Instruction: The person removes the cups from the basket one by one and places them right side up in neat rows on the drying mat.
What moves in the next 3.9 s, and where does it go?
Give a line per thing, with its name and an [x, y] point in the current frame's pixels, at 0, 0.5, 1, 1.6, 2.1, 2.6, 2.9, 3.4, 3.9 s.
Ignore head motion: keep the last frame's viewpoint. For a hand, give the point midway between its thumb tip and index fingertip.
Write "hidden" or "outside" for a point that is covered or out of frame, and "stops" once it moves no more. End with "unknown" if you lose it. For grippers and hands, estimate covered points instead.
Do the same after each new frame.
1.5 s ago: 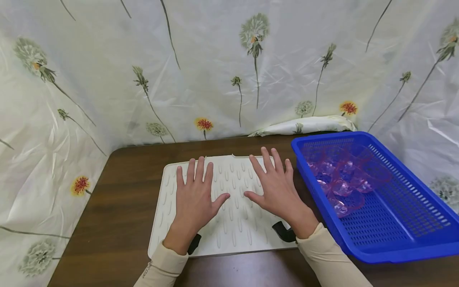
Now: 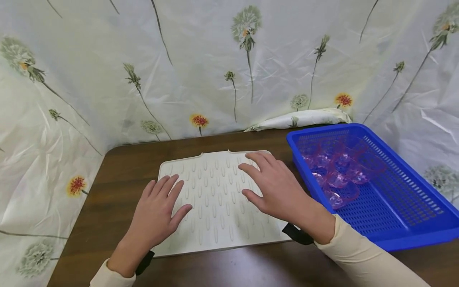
left hand: [199, 192] [179, 207] [168, 228] [170, 233] stops
right hand: [250, 177] [270, 173] [300, 168] [334, 170] [348, 178] [351, 183] [350, 186] [346, 188] [341, 189]

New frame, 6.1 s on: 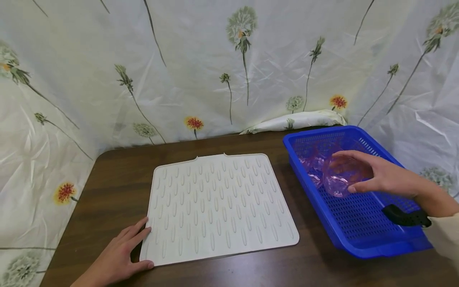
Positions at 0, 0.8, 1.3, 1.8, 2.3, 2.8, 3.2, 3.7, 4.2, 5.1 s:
pink translucent cup: [341, 175] [337, 148] [323, 134] [307, 132] [287, 126] [261, 127] [242, 129] [233, 130] [215, 128] [191, 143]
right hand: [343, 170] [342, 143] [327, 131] [310, 128] [292, 122] [268, 123] [249, 125] [240, 124] [223, 123] [201, 138]

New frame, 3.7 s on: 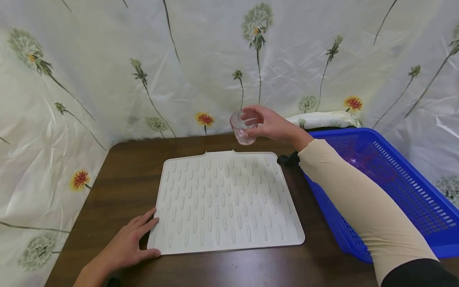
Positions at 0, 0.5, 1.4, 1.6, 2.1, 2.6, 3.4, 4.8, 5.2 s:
pink translucent cup: [244, 128] [227, 125] [202, 139] [200, 142] [194, 153] [185, 159] [181, 165] stops
right hand: [251, 122] [234, 121] [212, 135] [209, 137] [203, 149] [196, 155] [192, 159] [219, 147] [234, 150]

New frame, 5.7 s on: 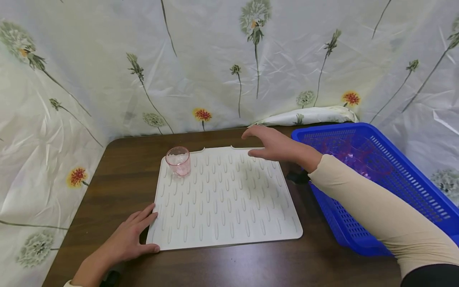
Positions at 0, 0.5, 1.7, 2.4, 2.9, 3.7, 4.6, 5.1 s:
pink translucent cup: [344, 173] [344, 173] [344, 173] [344, 173] [344, 173] [347, 185] stops
right hand: [254, 145] [283, 140] [369, 149] [362, 157] [354, 167] [354, 179] [354, 181] [353, 183]

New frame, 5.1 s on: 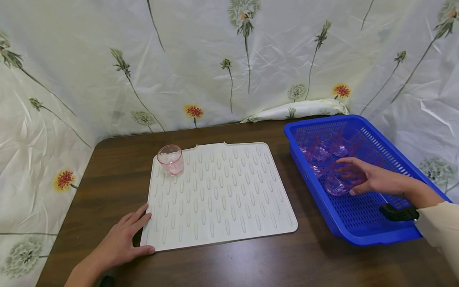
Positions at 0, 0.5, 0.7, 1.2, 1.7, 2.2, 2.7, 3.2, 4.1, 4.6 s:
pink translucent cup: [341, 179] [345, 181] [349, 176] [357, 158] [354, 144] [354, 131] [339, 118] [312, 114] [272, 120] [252, 128]
right hand: [346, 175] [348, 174] [351, 168] [360, 152] [361, 142] [357, 127] [342, 114] [315, 109] [276, 115] [258, 124]

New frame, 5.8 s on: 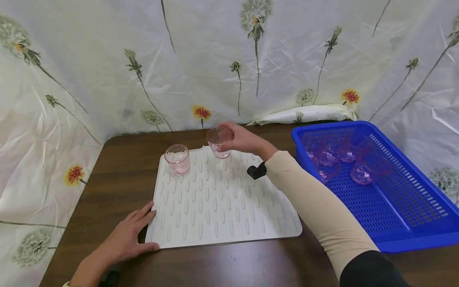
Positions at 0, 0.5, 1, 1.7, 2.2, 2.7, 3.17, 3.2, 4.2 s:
pink translucent cup: [220, 142] [215, 145] [210, 149] [204, 154] [204, 157] stops
right hand: [227, 137] [222, 141] [218, 145] [212, 151] [212, 153] [212, 155] [212, 155] [213, 155] [251, 131]

